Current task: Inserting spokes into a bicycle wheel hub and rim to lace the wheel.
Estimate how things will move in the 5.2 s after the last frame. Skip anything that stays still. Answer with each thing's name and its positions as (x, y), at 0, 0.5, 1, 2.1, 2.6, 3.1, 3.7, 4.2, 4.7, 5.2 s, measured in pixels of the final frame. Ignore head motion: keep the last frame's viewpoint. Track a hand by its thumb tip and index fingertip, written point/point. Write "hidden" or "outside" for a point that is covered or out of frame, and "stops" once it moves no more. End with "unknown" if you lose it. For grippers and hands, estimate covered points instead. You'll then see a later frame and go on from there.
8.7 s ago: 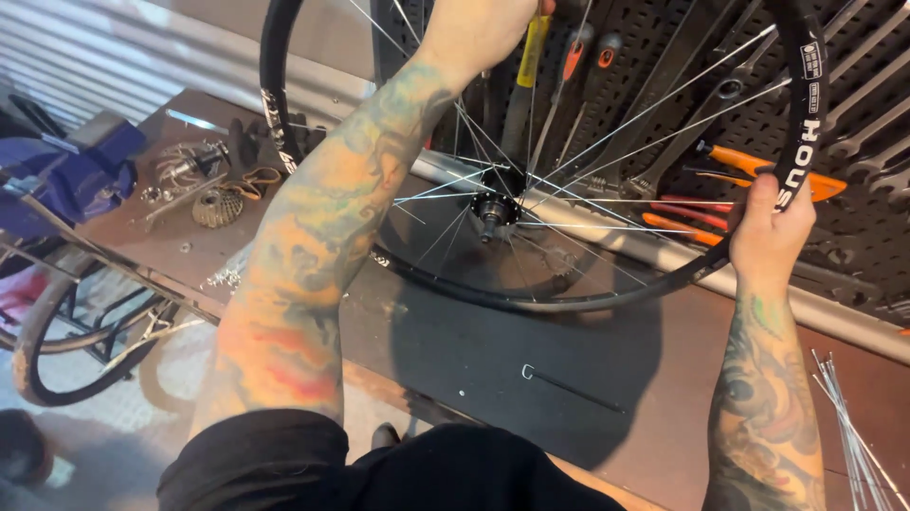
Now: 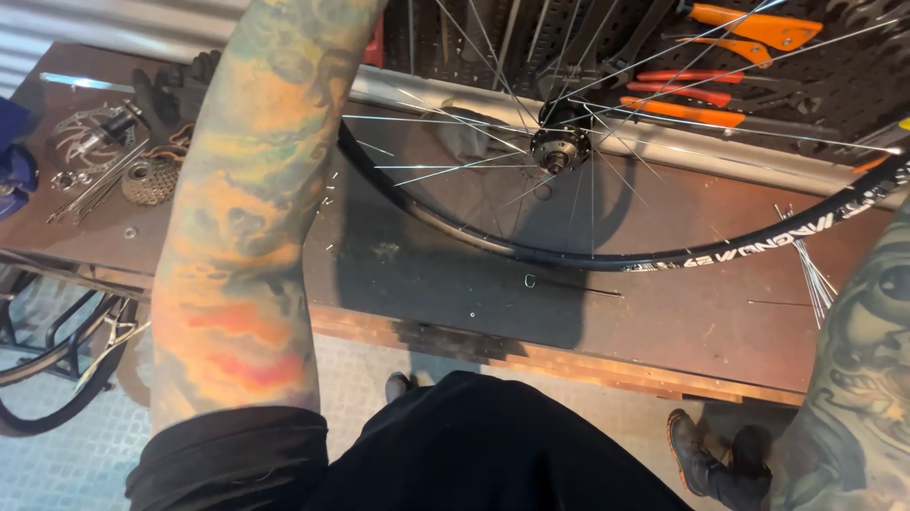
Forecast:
black bicycle wheel with hub and spokes: hidden hidden (604, 131) (567, 168) (541, 127) (557, 98) (529, 101) (521, 101) (516, 100) (522, 110)

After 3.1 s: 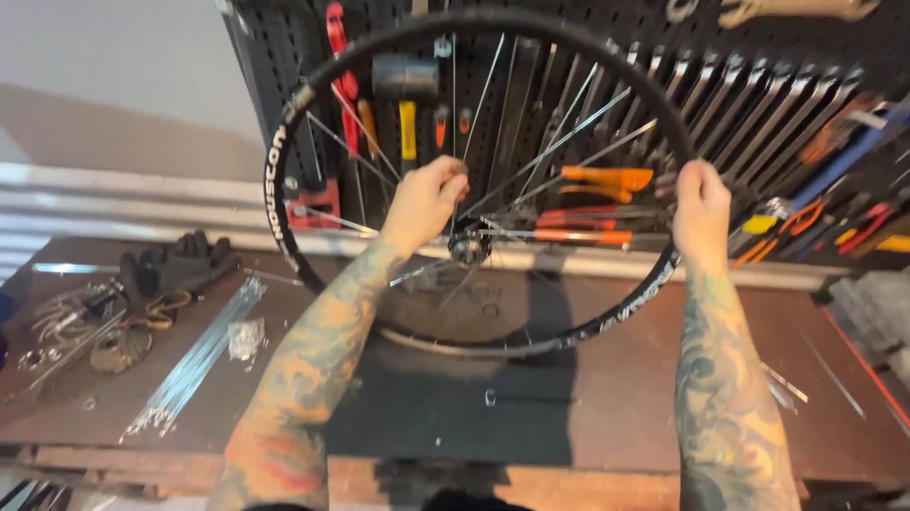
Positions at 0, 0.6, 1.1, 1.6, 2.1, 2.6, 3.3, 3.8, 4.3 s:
black bicycle wheel with hub and spokes: (472, 224) (447, 228) (440, 228) (434, 227) (440, 234) (468, 221) (459, 244) (438, 254) (412, 262)
left hand: (465, 182)/(468, 178) (582, 83)/(581, 74) (574, 85)/(575, 81) (594, 127)/(583, 111) (596, 124)/(603, 112) (472, 243)/(484, 225) (472, 272)/(439, 234) (444, 285)/(417, 254) (425, 294)/(397, 262)
right hand: (685, 171)/(668, 171) (663, 159)/(652, 159) (656, 158)/(649, 160) (640, 157)/(637, 156) (648, 166)/(644, 164) (685, 188)/(673, 196) (696, 180)/(699, 209) (673, 197)/(684, 216) (651, 238)/(643, 303)

